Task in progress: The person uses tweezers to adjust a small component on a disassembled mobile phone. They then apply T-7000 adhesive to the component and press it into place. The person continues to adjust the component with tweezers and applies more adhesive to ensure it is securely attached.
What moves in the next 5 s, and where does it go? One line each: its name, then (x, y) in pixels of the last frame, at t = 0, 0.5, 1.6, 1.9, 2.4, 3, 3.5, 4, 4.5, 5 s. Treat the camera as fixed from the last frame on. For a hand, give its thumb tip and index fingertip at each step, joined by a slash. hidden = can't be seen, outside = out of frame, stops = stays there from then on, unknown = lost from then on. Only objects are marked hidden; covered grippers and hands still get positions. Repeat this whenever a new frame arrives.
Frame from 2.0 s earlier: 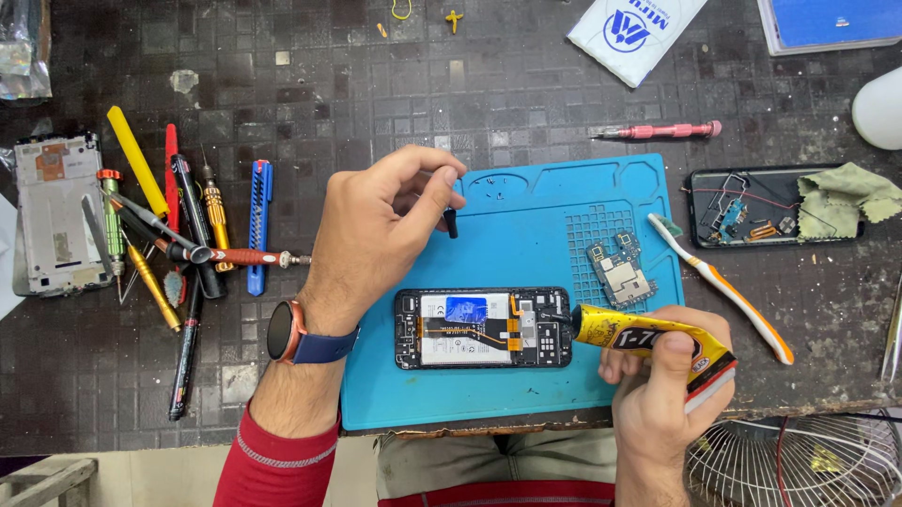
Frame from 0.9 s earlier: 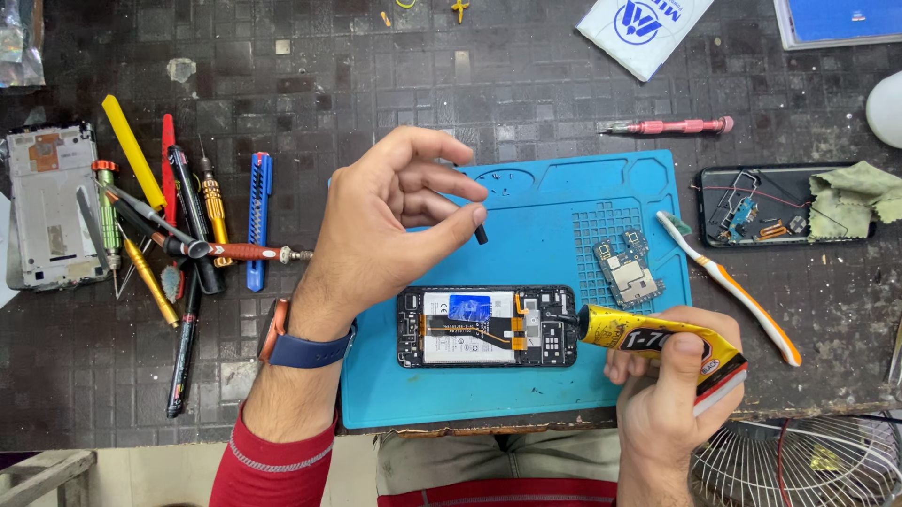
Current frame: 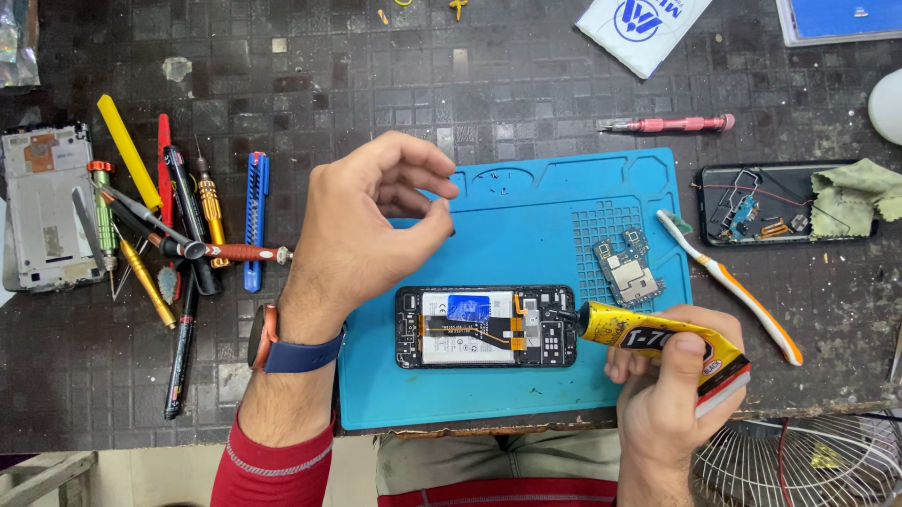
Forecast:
yellow T-7000 adhesive tube: (660, 341) (656, 342) (655, 314) (643, 304) (632, 308) (618, 294) (610, 298) (609, 299) (609, 298) (617, 301)
small black glue cap: (451, 230) (417, 207) (414, 275) stops
left hand: (443, 205)/(446, 166) (446, 188)/(450, 178) (392, 124)/(391, 157) (292, 113)/(258, 103) (404, 141)/(378, 131) (415, 145)/(387, 130) (417, 146)/(388, 131) (417, 146)/(389, 132) (419, 145)/(389, 133) (447, 201)/(420, 189)
right hand: (692, 334)/(664, 324) (687, 334)/(659, 327) (696, 315)/(659, 298) (676, 305)/(652, 283) (664, 303)/(640, 282) (625, 293)/(628, 272) (618, 295)/(615, 281) (616, 295)/(614, 282) (618, 294)/(618, 283) (625, 296)/(624, 287)

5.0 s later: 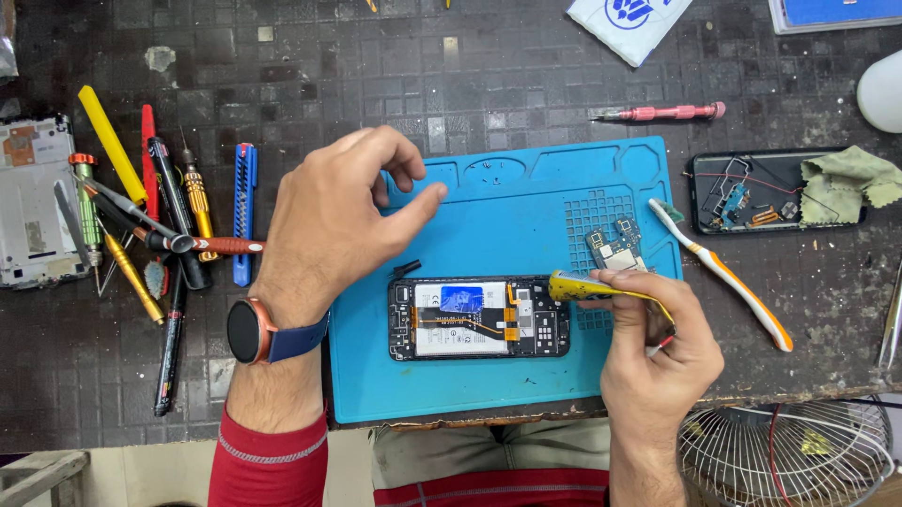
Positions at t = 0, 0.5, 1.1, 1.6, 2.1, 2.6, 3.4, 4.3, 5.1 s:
yellow T-7000 adhesive tube: (609, 290) (633, 292) (642, 289) (747, 353) (720, 327) (753, 318) (693, 318) (640, 304) (634, 303)
small black glue cap: (406, 268) (401, 261) (395, 252) (391, 244) (471, 269) (496, 247) (512, 264) hidden hidden
left hand: (437, 192)/(410, 181) (423, 277)/(414, 244) (415, 278)/(419, 219) (401, 262)/(421, 221) (465, 288)/(490, 253) (485, 242)/(514, 195) (502, 265)/(538, 268) (514, 273)/(502, 319) (515, 273)/(504, 318)
right hand: (617, 284)/(615, 276) (645, 289)/(655, 277) (659, 288)/(668, 279) (760, 336)/(791, 335) (720, 320)/(756, 321) (736, 326)/(748, 290) (692, 317)/(674, 288) (637, 303)/(630, 286) (630, 298)/(621, 283)

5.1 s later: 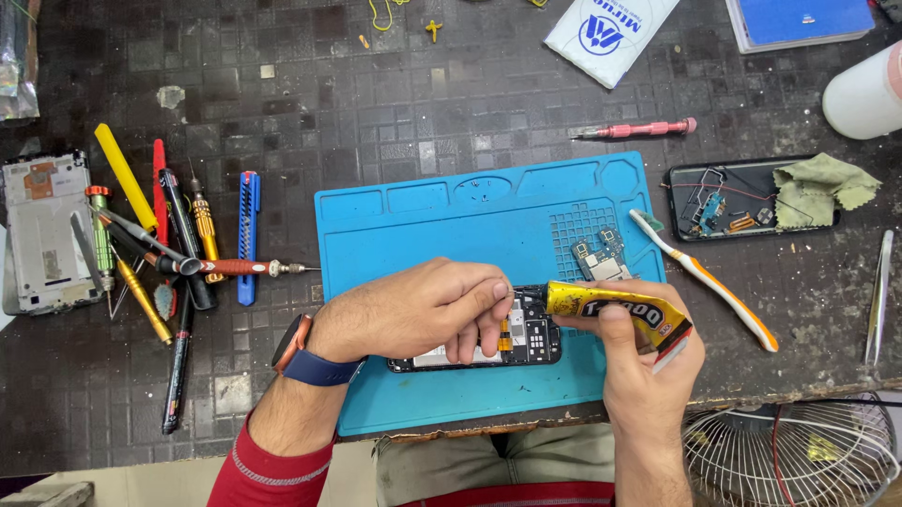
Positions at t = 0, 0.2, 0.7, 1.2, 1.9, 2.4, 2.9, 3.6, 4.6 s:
yellow T-7000 adhesive tube: (617, 306) (617, 305) (618, 306) (617, 306) (618, 305) (618, 304) (618, 303) (594, 310) (555, 308)
left hand: (502, 280)/(494, 325) (503, 282)/(494, 324) (503, 282)/(498, 324) (502, 282)/(498, 322) (502, 286)/(498, 322) (504, 281)/(495, 323) (506, 281)/(494, 323) (506, 296)/(512, 328) (501, 309)/(504, 297)
right hand: (612, 301)/(605, 287) (613, 301)/(606, 285) (613, 301)/(606, 287) (612, 301)/(606, 286) (613, 300)/(605, 285) (614, 299)/(606, 283) (616, 295)/(609, 278) (583, 306)/(580, 290) (664, 411)/(695, 327)

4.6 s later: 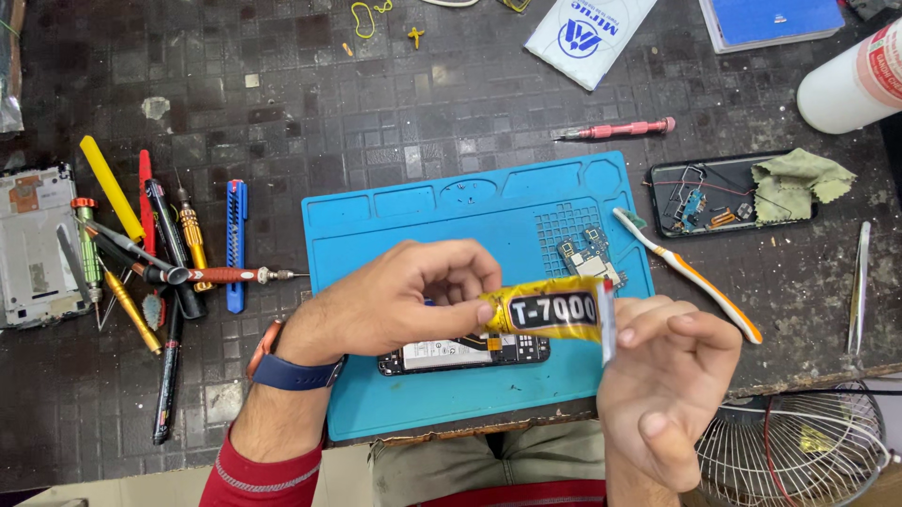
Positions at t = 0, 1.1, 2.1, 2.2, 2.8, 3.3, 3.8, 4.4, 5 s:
yellow T-7000 adhesive tube: (544, 310) (223, 91) (244, 97) stops
small black glue cap: hidden (280, 145) (313, 114) stops
left hand: (489, 312)/(492, 300) (244, 121)/(276, 128) (308, 136)/(329, 145) (344, 148)/(353, 156) (435, 192)/(420, 200) (457, 221)/(439, 219) (461, 230)/(443, 224) (496, 313)/(502, 302) (494, 315)/(501, 288)
right hand: (651, 408)/(678, 325) (643, 381)/(639, 362) (704, 242)/(707, 217) (699, 241)/(699, 215) (676, 229)/(675, 212) (689, 212)/(693, 203) (714, 212)/(708, 216) (542, 340)/(536, 339) (531, 337)/(534, 321)

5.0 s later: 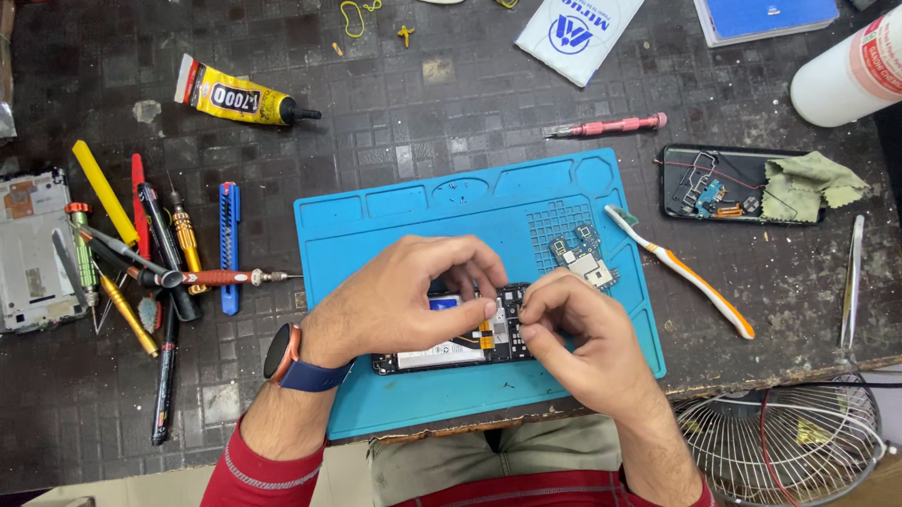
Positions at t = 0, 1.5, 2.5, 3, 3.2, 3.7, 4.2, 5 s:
metal tweezers: (851, 282) (851, 282) (851, 282) (851, 282) (851, 282) (851, 282) (858, 259) (672, 282)
left hand: (487, 310)/(494, 284) (488, 287)/(486, 275) (488, 304)/(479, 296) (495, 307)/(486, 298) (497, 304)/(487, 295) stops
right hand: (526, 332)/(529, 317) (512, 301)/(508, 285) (508, 305)/(511, 279) (504, 318)/(510, 305) (505, 319)/(508, 306) (528, 298)/(529, 296) (857, 273)/outside (662, 284)/(669, 270)

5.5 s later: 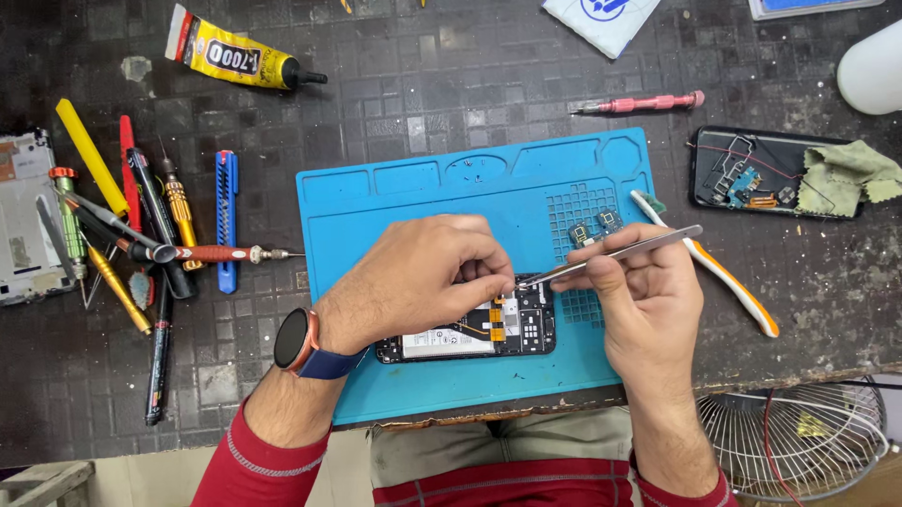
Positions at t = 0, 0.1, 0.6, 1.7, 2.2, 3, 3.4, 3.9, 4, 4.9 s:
metal tweezers: (612, 255) (610, 254) (602, 257) (592, 247) (588, 247) (589, 245) (606, 250) (594, 260) stops
right hand: (598, 257)/(609, 240) (595, 256)/(607, 240) (589, 255)/(601, 241) (586, 241)/(596, 230) (582, 242)/(589, 231) (578, 242)/(586, 231) (601, 242)/(616, 229) (582, 257)/(600, 245) stops

